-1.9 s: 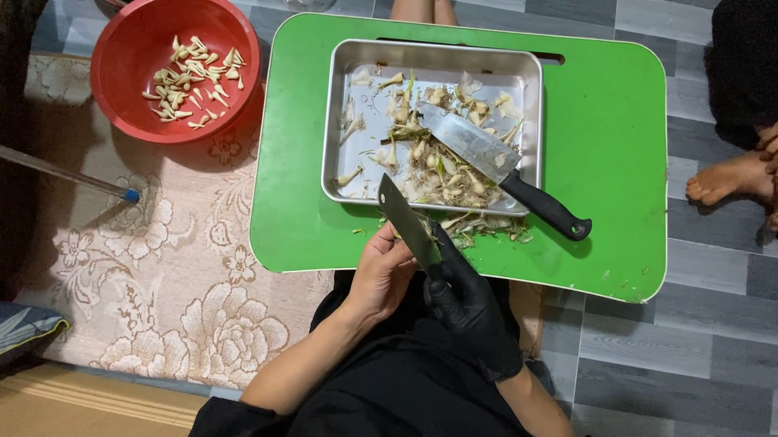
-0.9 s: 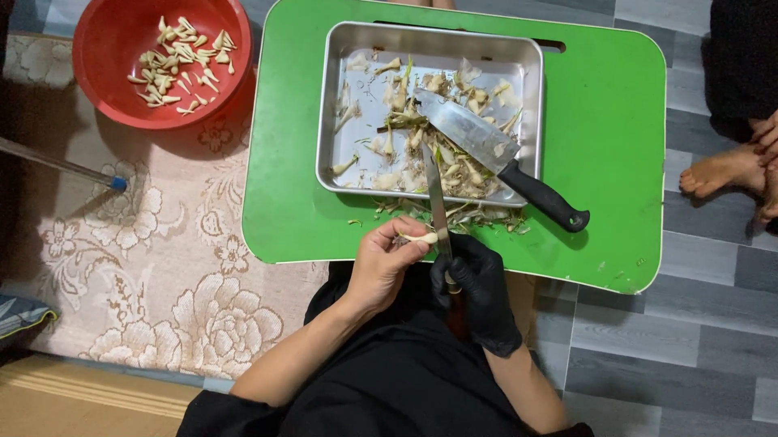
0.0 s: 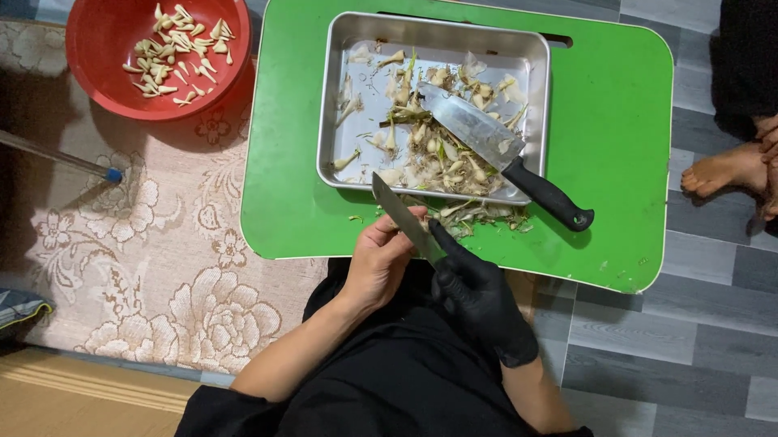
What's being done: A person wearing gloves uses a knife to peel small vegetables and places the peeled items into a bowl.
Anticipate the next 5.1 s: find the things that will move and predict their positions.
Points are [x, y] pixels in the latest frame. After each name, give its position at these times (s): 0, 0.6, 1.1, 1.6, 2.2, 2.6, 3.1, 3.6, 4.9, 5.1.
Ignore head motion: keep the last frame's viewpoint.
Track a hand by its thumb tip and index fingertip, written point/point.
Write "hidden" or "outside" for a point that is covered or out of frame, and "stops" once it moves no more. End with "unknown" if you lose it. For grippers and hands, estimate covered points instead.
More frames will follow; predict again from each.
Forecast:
cleaver with brown wooden handle: [419, 237] [462, 234] [412, 237] [457, 230] [426, 237] [465, 236] [453, 232] [357, 260] [364, 259] [393, 231]
small white bulb with short stem: [421, 222] [415, 230] [413, 232] [411, 234] [409, 230] [410, 234] [360, 232] [309, 229] [303, 229] [344, 242]
left hand: [417, 232]/[419, 209] [417, 231]/[407, 213] [418, 233]/[404, 221] [417, 236]/[401, 227] [422, 233]/[401, 219] [414, 235]/[396, 224] [399, 240]/[409, 224] [308, 236]/[309, 229] [300, 233]/[300, 227] [338, 241]/[346, 231]
right hand: [442, 268]/[436, 229] [474, 254]/[461, 218] [432, 279]/[431, 238] [467, 257]/[457, 219] [439, 268]/[430, 234] [468, 254]/[467, 218] [464, 270]/[449, 254] [395, 319]/[362, 259] [396, 318]/[365, 260] [407, 292]/[404, 243]

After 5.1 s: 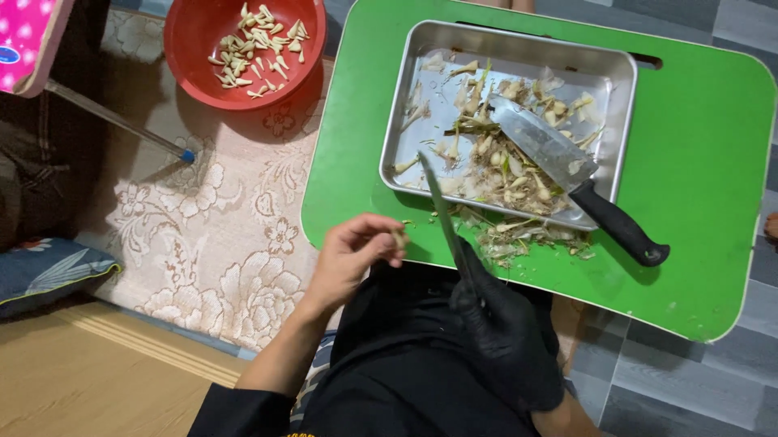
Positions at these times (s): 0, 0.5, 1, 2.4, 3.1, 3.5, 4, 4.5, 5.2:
cleaver with brown wooden handle: [451, 235] [490, 241] [501, 240] [484, 232] [488, 231] [493, 224] [481, 229] stops
small white bulb with short stem: [399, 240] [462, 237] [463, 240] [471, 241] [472, 244] [473, 241] stops
left hand: [393, 239]/[402, 230] [457, 237]/[465, 216] [461, 246]/[463, 219] [469, 245]/[470, 230] [472, 248]/[472, 235] [471, 247]/[472, 234] stops
right hand: [459, 300]/[460, 249] [501, 278]/[478, 249] [503, 280]/[494, 241] [492, 275]/[479, 246] [498, 265]/[480, 246] [504, 260]/[477, 248] [491, 271]/[478, 242] [493, 268]/[474, 241] [489, 272]/[470, 245]

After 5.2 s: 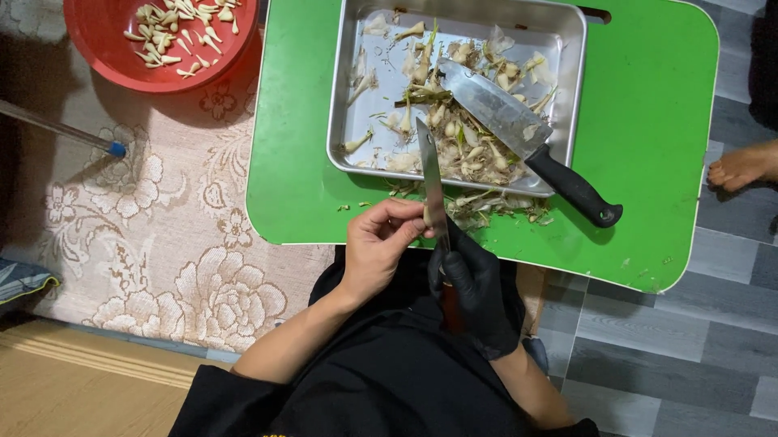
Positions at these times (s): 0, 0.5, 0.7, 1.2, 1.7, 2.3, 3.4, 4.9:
cleaver with brown wooden handle: [436, 209] [447, 207] [451, 205] [449, 209] [456, 206] [456, 209] [411, 240] [461, 220]
left hand: [427, 220]/[427, 207] [428, 222]/[426, 208] [427, 221]/[427, 205] [435, 231]/[428, 204] [415, 209]/[425, 201] [425, 223]/[428, 201] [420, 225]/[416, 211] [414, 215]/[418, 199]
right hand: [449, 250]/[430, 223] [455, 248]/[425, 256] [463, 247]/[431, 262] [456, 249]/[435, 273] [463, 250]/[439, 267] [466, 249]/[438, 273] [441, 270]/[430, 218] [464, 249]/[442, 253]

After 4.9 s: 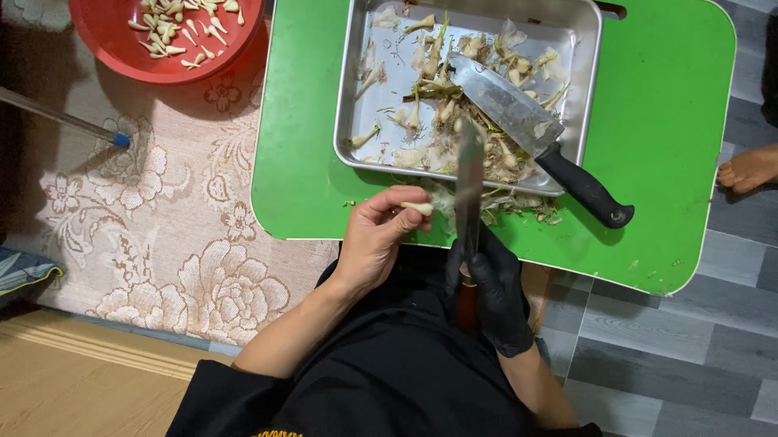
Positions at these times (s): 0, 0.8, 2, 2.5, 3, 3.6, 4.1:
cleaver with brown wooden handle: [468, 216] [454, 217] [635, 189] [587, 152] [553, 126] [523, 141] [437, 178]
small bulb with long green sprout: [435, 52] [435, 52] hidden hidden [439, 157] [444, 160] [402, 163]
left hand: [420, 210]/[424, 194] [417, 208]/[413, 195] [394, 21]/outside [422, 13]/outside [464, 178]/[451, 158] [464, 178]/[470, 147] [448, 174]/[444, 156]
right hand: [471, 245]/[448, 249] [460, 250]/[451, 217] [561, 211]/[559, 211] unknown

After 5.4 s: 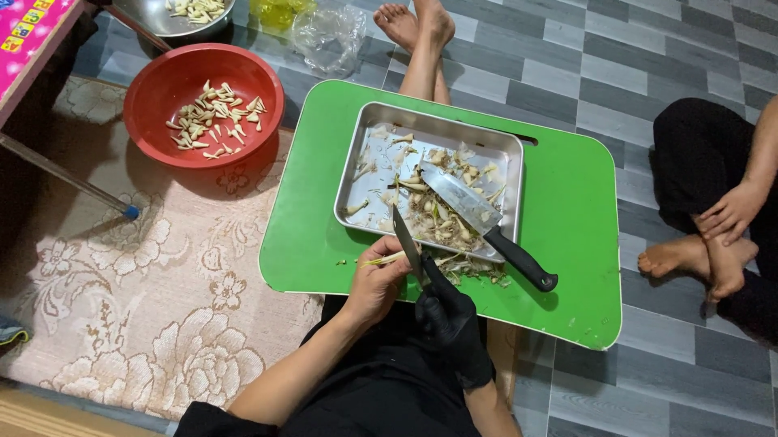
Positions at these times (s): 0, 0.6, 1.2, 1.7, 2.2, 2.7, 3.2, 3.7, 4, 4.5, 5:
cleaver with brown wooden handle: [413, 257] [412, 272] [425, 270] [410, 267] [417, 260] [433, 272] [412, 266] [411, 277] [406, 267] [406, 263] [409, 259]
right hand: [425, 302]/[425, 262] [428, 307]/[427, 263] [434, 301]/[428, 264] [426, 304]/[425, 265] [430, 300]/[430, 263] [443, 299]/[423, 274] [435, 313]/[426, 274] [429, 314]/[423, 275] [425, 309]/[426, 270] [420, 304]/[428, 260] [425, 300]/[432, 264]

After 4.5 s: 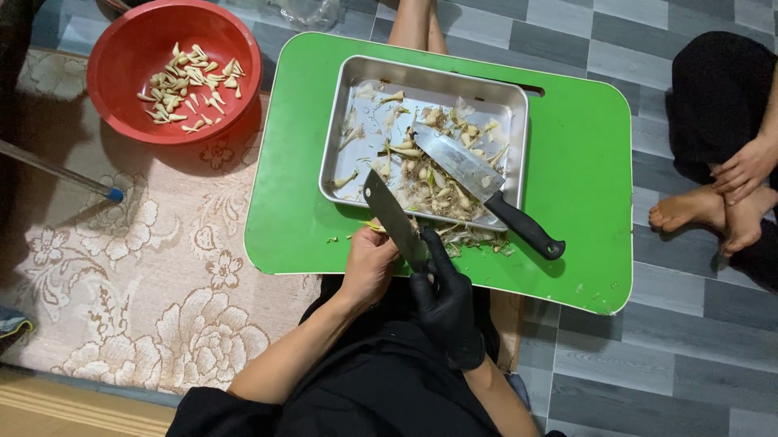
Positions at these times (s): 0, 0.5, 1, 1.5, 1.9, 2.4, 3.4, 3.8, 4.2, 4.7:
cleaver with brown wooden handle: [401, 231] [405, 226] [412, 224] [451, 227] [460, 229] [443, 247] [474, 229] [470, 227] [475, 221] [475, 219]
small bulb with long green sprout: [381, 226] [387, 235] [393, 240] [403, 239] [406, 242] [418, 243] [439, 250] [436, 259] [447, 259] [437, 258]
left hand: [409, 233]/[409, 229] [417, 233]/[411, 234] [423, 238]/[414, 235] [426, 247]/[421, 232] [420, 248]/[418, 230] [422, 246]/[420, 239] [435, 254]/[433, 241] [428, 251]/[425, 253] [428, 260]/[425, 258] [437, 266]/[436, 258]
right hand: [418, 273]/[426, 227] [423, 269]/[430, 230] [426, 269]/[433, 235] [457, 259]/[457, 230] [471, 264]/[462, 234] [441, 281]/[425, 287] [442, 260]/[452, 261] [440, 263]/[444, 273] [451, 260]/[445, 275] [450, 257]/[445, 270]

